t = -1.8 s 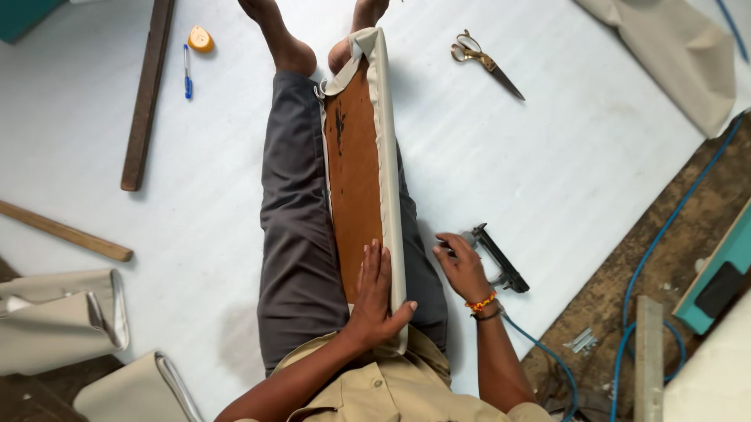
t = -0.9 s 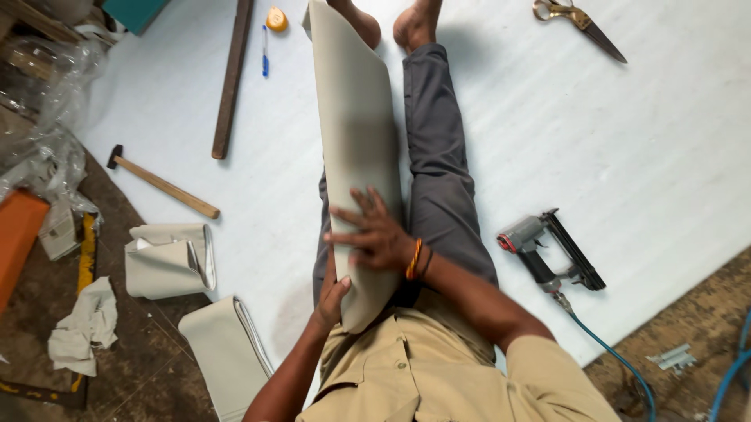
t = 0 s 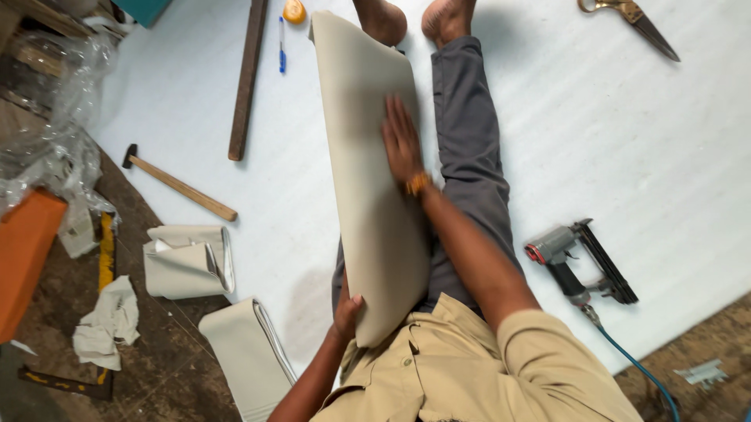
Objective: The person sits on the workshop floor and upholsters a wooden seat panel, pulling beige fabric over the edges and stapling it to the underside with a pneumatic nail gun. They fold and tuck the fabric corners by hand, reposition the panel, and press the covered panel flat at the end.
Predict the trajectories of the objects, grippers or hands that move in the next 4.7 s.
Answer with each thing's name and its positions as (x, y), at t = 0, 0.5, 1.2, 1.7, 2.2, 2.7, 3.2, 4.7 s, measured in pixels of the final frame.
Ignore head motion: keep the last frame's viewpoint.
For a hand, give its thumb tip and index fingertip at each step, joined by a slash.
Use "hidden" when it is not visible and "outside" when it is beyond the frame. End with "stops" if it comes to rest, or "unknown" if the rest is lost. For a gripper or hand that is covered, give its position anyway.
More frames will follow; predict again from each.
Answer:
wooden seat panel with beige fabric: (373, 182) (398, 207) (496, 181) (397, 65) (392, 171) (419, 301) (398, 184) (457, 269)
left hand: (363, 298)/(357, 260) (366, 269)/(370, 213) (354, 235)/(365, 153) (405, 186)/(295, 142) (429, 300)/(355, 291) (465, 347)/(392, 370) (427, 250)/(388, 243) (483, 365)/(476, 335)
right hand: (385, 123)/(389, 95) (427, 270)/(421, 224) (562, 179)/(526, 166) outside (402, 189)/(397, 133) (438, 341)/(432, 200) (404, 288)/(420, 250) (517, 321)/(496, 334)

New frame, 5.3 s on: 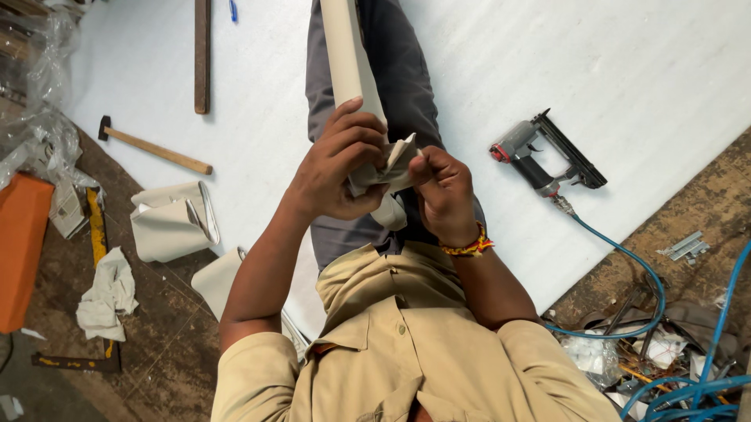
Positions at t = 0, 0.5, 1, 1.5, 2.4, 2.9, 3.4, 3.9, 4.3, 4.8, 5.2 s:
wooden seat panel with beige fabric: (354, 82) (352, 91) (352, 99) (337, 90) (318, 90) (317, 89) (303, 83) (313, 41) (299, 47) (329, 65) (342, 73)
left hand: (379, 187)/(377, 166) (371, 199)/(365, 168) (371, 194)/(360, 174) (349, 192)/(340, 177) (327, 170)/(321, 165) (319, 157)/(304, 155) (328, 129)/(313, 134) (278, 8)/outside (332, 118)/(252, 47) (385, 124)/(271, 63) (385, 122)/(306, 82)
right hand: (415, 156)/(410, 171) (378, 187)/(385, 138) (392, 172)/(419, 150) (362, 197)/(363, 176) (343, 157)/(339, 149) (334, 157)/(332, 141) (344, 132)/(344, 128) outside/(346, 9) (346, 7)/(339, 23) (370, 14)/(357, 28) (394, 28)/(382, 48)

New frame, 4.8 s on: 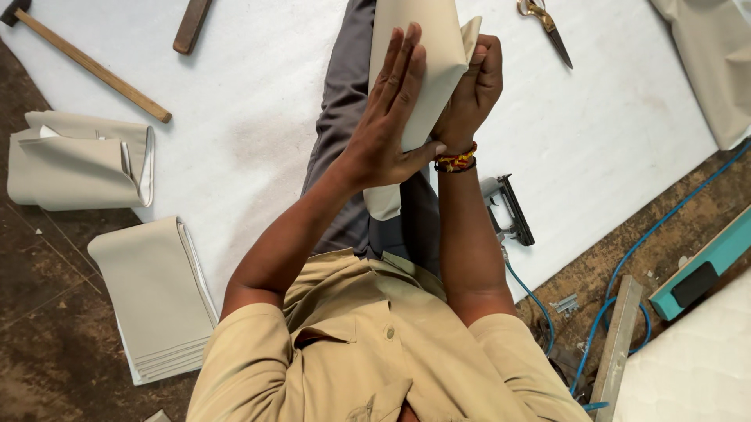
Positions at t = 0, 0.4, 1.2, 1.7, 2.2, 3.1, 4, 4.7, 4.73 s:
wooden seat panel with beige fabric: (428, 76) (431, 87) (414, 84) (349, 72) (339, 69) (355, 112) (364, 128) (367, 123) (369, 122)
gray and red pneumatic nail gun: (506, 211) (506, 211) (506, 211) (506, 211) (506, 211) (499, 203) (398, 229) (399, 234) (401, 235)
left hand: (444, 145)/(411, 55) (438, 142)/(437, 85) (414, 131)/(427, 96) (342, 105)/(322, 74) (301, 121)/(270, 103) (325, 163)/(298, 137) (339, 154)/(325, 114) (346, 151)/(335, 102) (347, 151)/(336, 102)
right hand: (484, 53)/(456, 56) (489, 72)/(463, 81) (460, 67)/(434, 68) (355, 84)/(340, 92) (316, 97)/(313, 109) (491, 219)/(505, 214) (396, 254)/(387, 244) (401, 258)/(388, 242) (402, 258)/(388, 242)

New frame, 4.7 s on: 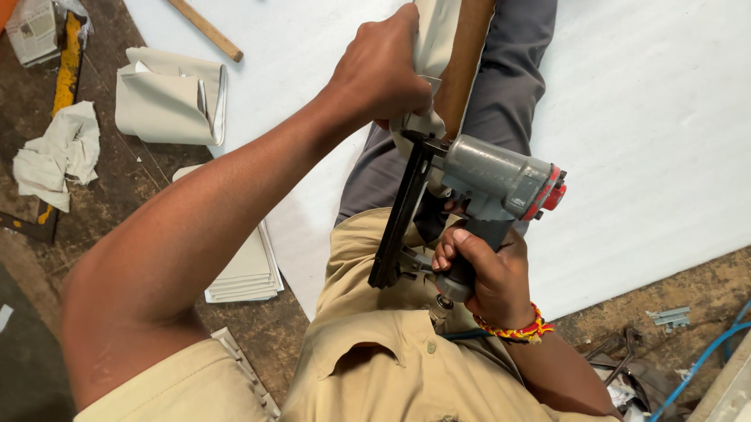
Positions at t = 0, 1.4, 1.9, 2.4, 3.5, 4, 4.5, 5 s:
wooden seat panel with beige fabric: (446, 64) (453, 65) (453, 59) (449, 31) outside outside outside outside
gray and red pneumatic nail gun: (464, 206) (466, 210) (563, 177) (588, 170) (557, 138) stops
left hand: (415, 100)/(410, 37) (420, 97)/(415, 34) (420, 99)/(413, 34) (411, 99)/(414, 46) outside outside outside outside
right hand: (461, 233)/(449, 212) (459, 235)/(447, 215) (544, 207)/(538, 205) (555, 172)/(587, 157) outside outside outside outside

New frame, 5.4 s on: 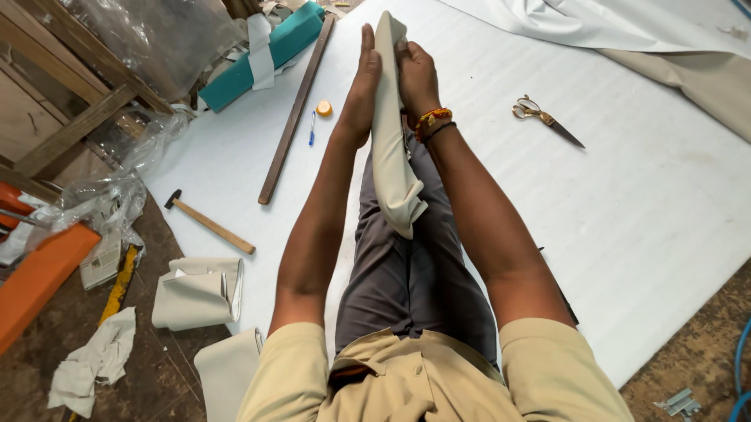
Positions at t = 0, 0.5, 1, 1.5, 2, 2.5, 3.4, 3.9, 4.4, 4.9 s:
wooden seat panel with beige fabric: (393, 129) (343, 154) (337, 155) (333, 159) (330, 152) (331, 153) (333, 151) (347, 135) (383, 129) (412, 157)
gray and red pneumatic nail gun: (563, 299) (563, 299) (528, 269) (536, 261) (384, 18) (349, 28) (349, 29) (513, 211) (535, 238) (535, 238)
left hand: (373, 58)/(365, 29) (331, 107)/(322, 44) (292, 106)/(287, 70) (284, 111)/(283, 87) (282, 115)/(281, 77) (285, 113)/(283, 83) (283, 112)/(285, 83) (335, 138)/(296, 87) (394, 169)/(354, 95) (390, 152)/(385, 123)
right hand: (400, 33)/(383, 51) (325, 25)/(324, 50) (512, 255)/(529, 255) (531, 285)/(542, 284) (365, 87)/(355, 69) (350, 83)/(337, 63) (356, 81)/(338, 64) (505, 226)/(511, 209) (448, 119)/(433, 133) (426, 85)/(414, 125)

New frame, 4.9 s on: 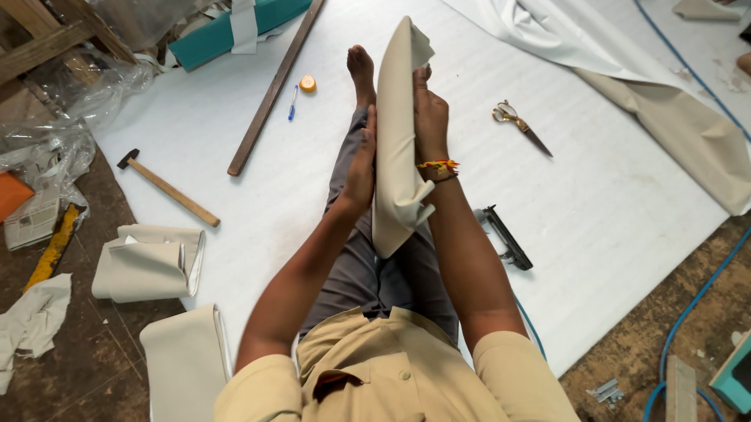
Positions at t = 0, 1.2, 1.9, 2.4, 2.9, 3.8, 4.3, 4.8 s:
wooden seat panel with beige fabric: (399, 141) (353, 163) (338, 152) (336, 151) (334, 153) (337, 154) (342, 135) (333, 135)
gray and red pneumatic nail gun: (502, 237) (502, 237) (490, 234) (414, 89) (384, 84) (390, 98) (496, 244) (492, 253)
left hand: (379, 131)/(376, 103) (349, 120)/(354, 71) (308, 126)/(316, 88) (310, 126)/(319, 95) (304, 126)/(316, 103) (304, 127)/(299, 56) (283, 182)/(307, 131) (350, 218)/(308, 199)
right hand: (422, 69)/(405, 109) (361, 96)/(355, 122) (469, 250)/(485, 240) (411, 133)/(409, 122) (388, 123)/(380, 112) (397, 132)/(389, 107) (479, 251)/(489, 234) (421, 192)/(414, 195)

